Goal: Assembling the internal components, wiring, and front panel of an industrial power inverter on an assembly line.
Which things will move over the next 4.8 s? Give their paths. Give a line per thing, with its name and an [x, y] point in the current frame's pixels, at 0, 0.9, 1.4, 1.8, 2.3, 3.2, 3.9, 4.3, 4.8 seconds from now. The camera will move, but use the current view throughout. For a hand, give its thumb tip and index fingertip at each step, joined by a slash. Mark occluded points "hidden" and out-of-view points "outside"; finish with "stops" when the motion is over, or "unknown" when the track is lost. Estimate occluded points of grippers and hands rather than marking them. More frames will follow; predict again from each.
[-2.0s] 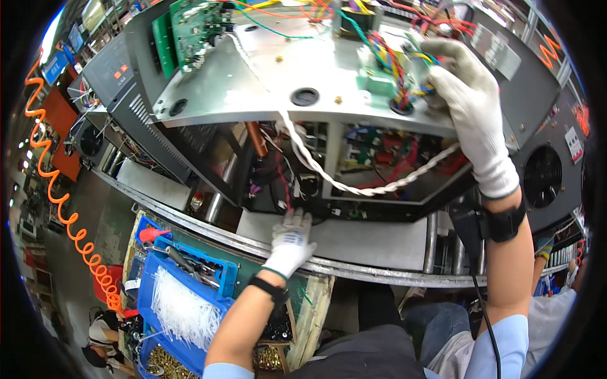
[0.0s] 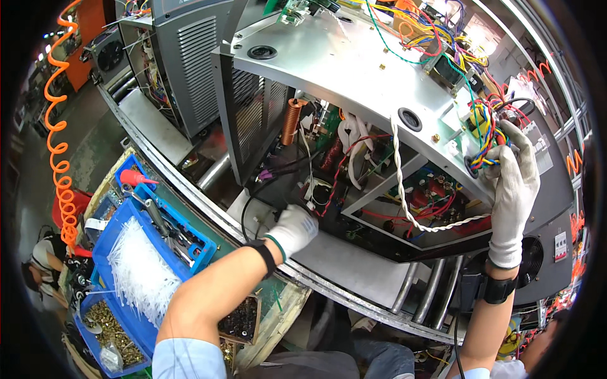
thin black cable with white connector: hidden hidden hidden hidden hidden hidden hidden [235, 231] [305, 259]
left hand: [298, 227]/[295, 222] [306, 189]/[298, 195] [297, 188]/[300, 198] [288, 195]/[291, 190] [291, 197]/[297, 190] [299, 177]/[298, 175] [314, 192]/[312, 190] [242, 194]/[247, 179] [308, 297]/[305, 294]
right hand: [504, 147]/[500, 124] [503, 146]/[498, 120] [495, 166]/[492, 146] [491, 189]/[488, 173] [483, 195]/[480, 181] [465, 193]/[463, 183] [494, 153]/[491, 132] [501, 153]/[497, 132] [502, 154]/[501, 129]

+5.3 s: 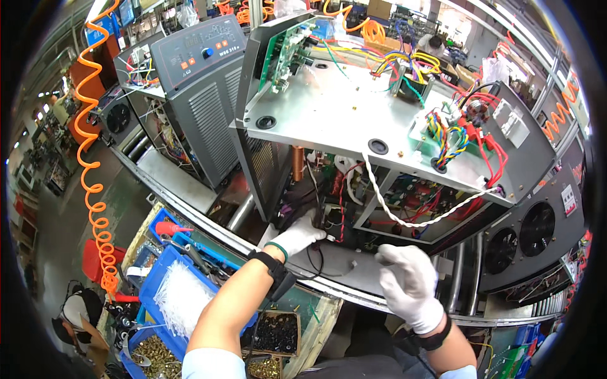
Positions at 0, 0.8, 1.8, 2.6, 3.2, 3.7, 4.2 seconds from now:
white twisted wire: [378, 194] [378, 194] [378, 194] [416, 81] [454, 47] stops
thin black cable with white connector: [332, 274] [327, 246] [461, 266] [282, 160] [288, 144] [282, 142] [293, 77]
left hand: [321, 234]/[313, 209] [323, 242]/[330, 215] [439, 280]/[444, 257] [290, 158]/[292, 150] [283, 154]/[300, 151] [284, 148]/[300, 153] [250, 167]/[243, 148]
right hand: [382, 271]/[385, 253] [338, 283]/[346, 229] [461, 277]/[472, 235] [485, 75]/[471, 38] [304, 130]/[294, 121] [289, 138]/[283, 126] [346, 47]/[356, 48]

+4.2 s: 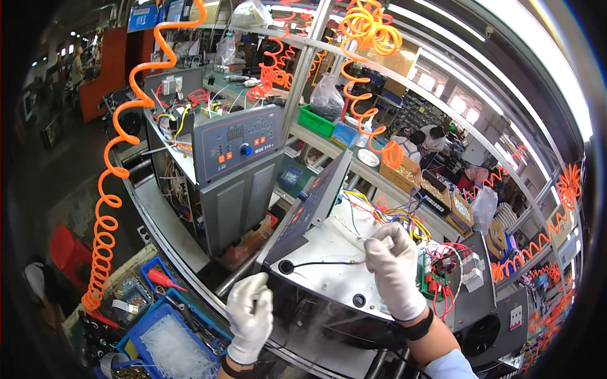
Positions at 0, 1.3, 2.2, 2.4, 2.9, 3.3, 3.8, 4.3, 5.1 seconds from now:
thin black cable with white connector: [322, 263] [319, 250] [321, 250] [321, 251] [316, 252] [324, 233] stops
thick black cable with white connector: [259, 320] [259, 320] [259, 320] [259, 320] [259, 320] [247, 320] [257, 334] [303, 354] [298, 282]
left hand: [265, 292]/[263, 277] [301, 266]/[270, 229] [303, 270]/[272, 232] [302, 270]/[272, 232] [293, 272]/[270, 224] [276, 323]/[266, 316] [297, 344]/[294, 339] [278, 362]/[274, 341] [297, 290]/[299, 282]
right hand: [366, 242]/[372, 242] [334, 219]/[328, 232] [335, 218]/[329, 232] [335, 218]/[328, 232] [330, 208]/[322, 224] [389, 295]/[377, 277] [358, 363]/[351, 343] [328, 372]/[324, 366] [344, 301]/[342, 277]

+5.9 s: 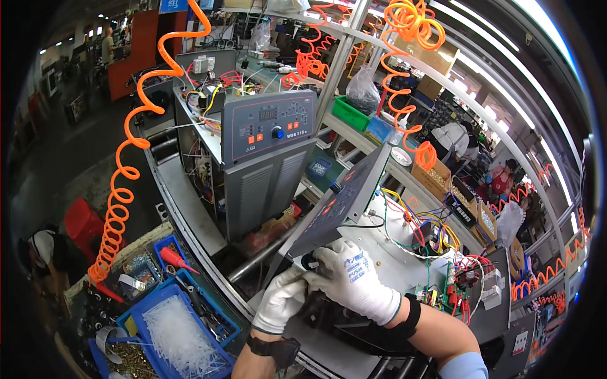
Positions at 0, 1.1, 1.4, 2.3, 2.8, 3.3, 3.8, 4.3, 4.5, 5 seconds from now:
thick black cable with white connector: [309, 265] [361, 241] [356, 247] [353, 242] stops
left hand: [300, 278]/[307, 268] [287, 274]/[286, 273] [289, 276]/[266, 245] [309, 283]/[285, 237] [299, 322]/[302, 321] [289, 293]/[289, 287] [309, 294]/[314, 293] [336, 298]/[341, 288] [347, 281]/[349, 276] [360, 260]/[362, 254]
right hand: [314, 273]/[322, 260] [409, 195]/[399, 195] [383, 193]/[375, 194] [380, 180]/[370, 184] [414, 311]/[424, 277] [400, 329]/[413, 310] [403, 330]/[420, 305] [410, 325]/[426, 300] [412, 327]/[429, 302] [410, 330]/[429, 305]

